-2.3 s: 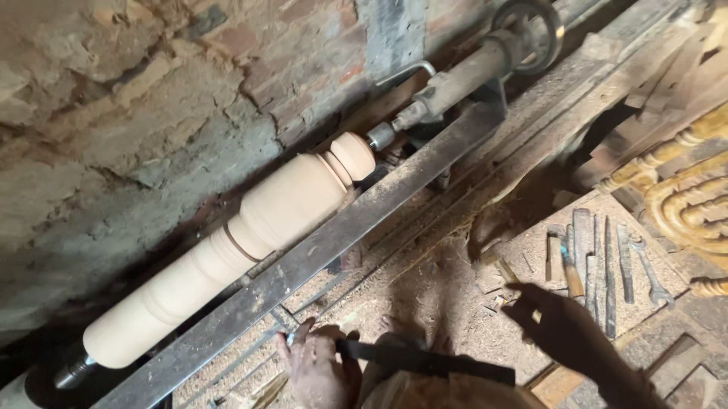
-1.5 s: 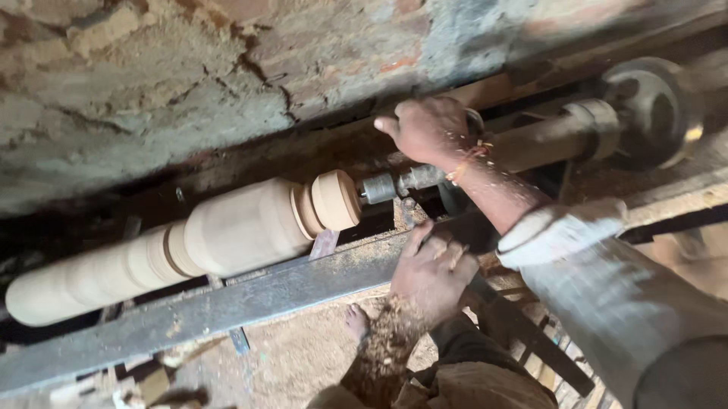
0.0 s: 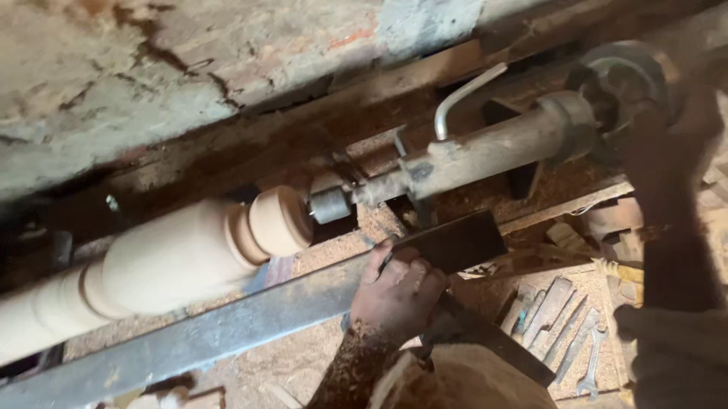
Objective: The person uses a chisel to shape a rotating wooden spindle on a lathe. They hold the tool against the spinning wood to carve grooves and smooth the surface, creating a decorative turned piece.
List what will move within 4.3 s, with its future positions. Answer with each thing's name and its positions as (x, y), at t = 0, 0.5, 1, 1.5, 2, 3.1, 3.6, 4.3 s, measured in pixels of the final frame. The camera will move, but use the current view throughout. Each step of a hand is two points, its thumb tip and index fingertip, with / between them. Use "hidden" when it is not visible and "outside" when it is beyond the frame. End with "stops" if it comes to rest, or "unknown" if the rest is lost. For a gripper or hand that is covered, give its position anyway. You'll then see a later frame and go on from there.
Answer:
long dark turning chisel: (472, 327) (476, 320) (475, 321) (476, 307) (475, 323) (480, 303) (475, 295) (348, 395)
left hand: (450, 307)/(441, 277) (433, 278)/(435, 271) (437, 293)/(446, 273) (447, 270)/(453, 259) (442, 290)/(443, 275) (450, 273)/(450, 256) (456, 270)/(457, 255) (344, 348)/(341, 354)
right hand: (629, 78)/(623, 92) (578, 53)/(593, 63) (597, 83)/(608, 89) unknown

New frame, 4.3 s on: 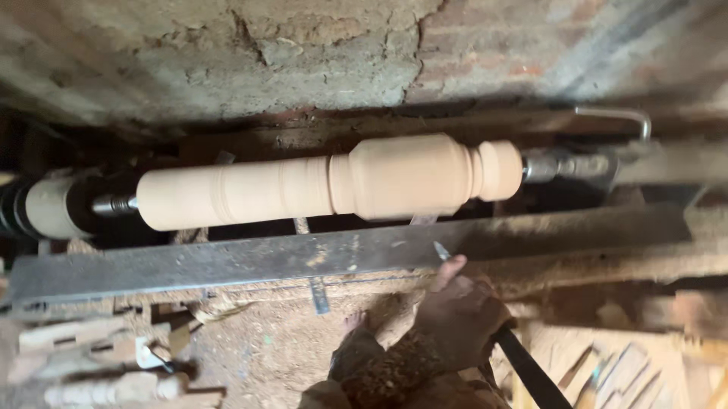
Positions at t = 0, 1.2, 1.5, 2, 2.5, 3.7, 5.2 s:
long dark turning chisel: (514, 352) (350, 353) (348, 354) (343, 355) (349, 353) (369, 343) (364, 350)
left hand: (517, 305)/(509, 312) (339, 261)/(361, 237) (337, 257)/(362, 236) (322, 264)/(356, 241) (321, 268)/(354, 241) (361, 253)/(361, 239) (340, 259)/(358, 243)
right hand: (520, 374)/(523, 352) outside outside outside outside outside/(402, 399) outside

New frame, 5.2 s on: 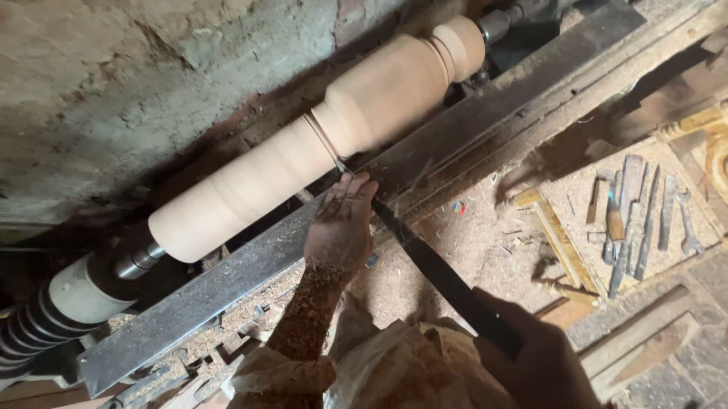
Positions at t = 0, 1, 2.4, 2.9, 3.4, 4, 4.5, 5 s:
long dark turning chisel: (427, 261) (412, 262) (393, 278) (394, 278) (404, 267) (413, 261) stops
left hand: (363, 201)/(369, 180) (367, 182)/(365, 176) (348, 220)/(359, 184) (349, 217)/(359, 182) (351, 212)/(363, 182) (345, 212)/(362, 176) (357, 201)/(365, 180) (352, 204)/(363, 176)
right hand: (476, 345)/(477, 293) (443, 342)/(453, 295) (418, 366)/(433, 317) (419, 359)/(435, 312) (438, 348)/(448, 303) (450, 341)/(461, 298) (457, 338)/(460, 293) (451, 345)/(453, 301)

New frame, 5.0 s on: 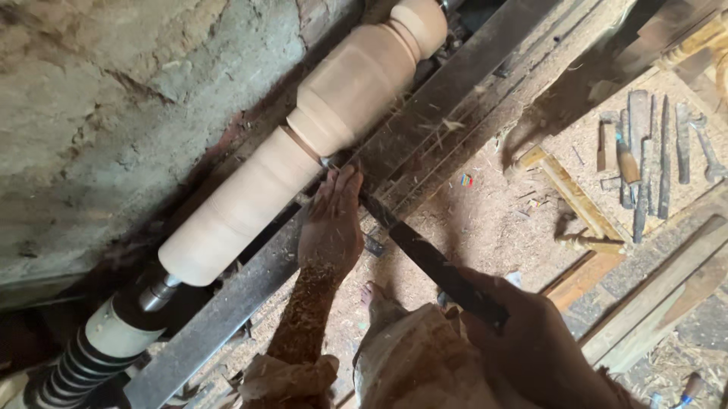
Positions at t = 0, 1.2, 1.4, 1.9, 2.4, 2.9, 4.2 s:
long dark turning chisel: (413, 244) (408, 263) (411, 264) (409, 263) (402, 278) (407, 274) (409, 257)
left hand: (347, 199)/(352, 169) (332, 228)/(341, 198) (336, 230)/(340, 199) (334, 228)/(336, 203) (334, 235)/(336, 201) (336, 229)/(336, 200) (335, 216)/(333, 192)
right hand: (465, 317)/(461, 275) (478, 339)/(472, 289) (479, 342)/(476, 289) (477, 340)/(477, 290) (459, 350)/(453, 301) (469, 348)/(465, 300) (470, 324)/(471, 276)

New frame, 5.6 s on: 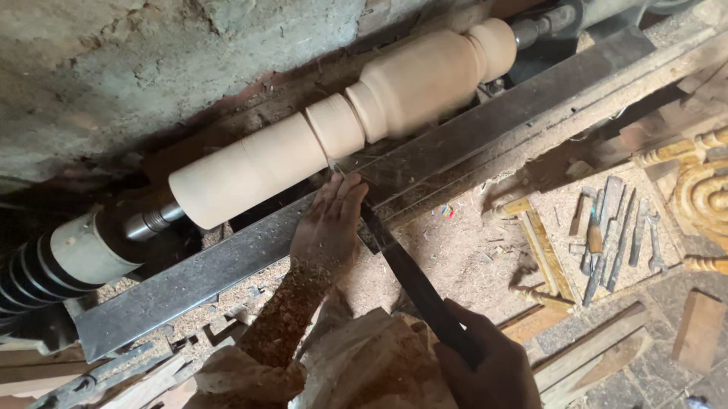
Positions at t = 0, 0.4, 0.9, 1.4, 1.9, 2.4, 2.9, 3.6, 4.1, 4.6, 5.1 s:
long dark turning chisel: (405, 267) (402, 270) (406, 282) (416, 274) (420, 260) (422, 252) (414, 259) (385, 290) (377, 291) (378, 295) (369, 293)
left hand: (350, 208)/(358, 186) (354, 214)/(362, 187) (351, 219)/(364, 189) (350, 221)/(363, 187) (360, 206)/(367, 181) (371, 183)/(359, 187) (333, 215)/(360, 175) (345, 224)/(350, 201) (337, 226)/(346, 202) (328, 232)/(344, 207) (341, 220)/(337, 195)
right hand: (441, 345)/(452, 300) (437, 355)/(451, 311) (443, 370)/(454, 324) (455, 359)/(468, 309) (467, 340)/(475, 295) (473, 327)/(477, 280) (459, 340)/(462, 292) (411, 380)/(432, 334) (398, 389)/(417, 334) (403, 390)/(423, 337) (387, 395)/(411, 342)

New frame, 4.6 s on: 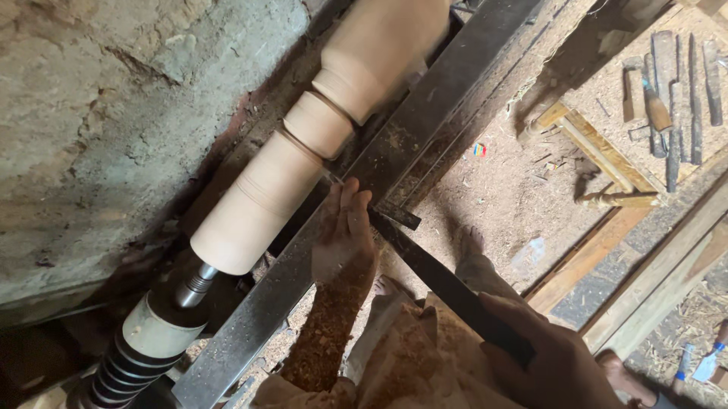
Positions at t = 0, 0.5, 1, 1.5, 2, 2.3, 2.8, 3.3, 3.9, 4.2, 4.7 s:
long dark turning chisel: (428, 268) (418, 269) (418, 270) (423, 262) (465, 213) (463, 216) (460, 221) (456, 226) (454, 217) (451, 217) (451, 206)
left hand: (356, 225)/(360, 195) (362, 209)/(349, 186) (361, 220)/(356, 188) (360, 214)/(358, 182) (387, 190)/(378, 161) (379, 176)/(373, 155) (377, 173)/(372, 161) (371, 192)/(370, 166) (373, 178)/(368, 155) (369, 176)/(363, 154) (371, 166)/(362, 167)
right hand: (488, 351)/(490, 293) (474, 359)/(480, 301) (472, 354)/(477, 301) (473, 341)/(477, 281) (546, 278)/(539, 232) (538, 273)/(538, 229) (533, 276)/(526, 228) (529, 288)/(527, 237) (532, 272)/(528, 229) (528, 269)/(525, 228) (533, 261)/(524, 217)

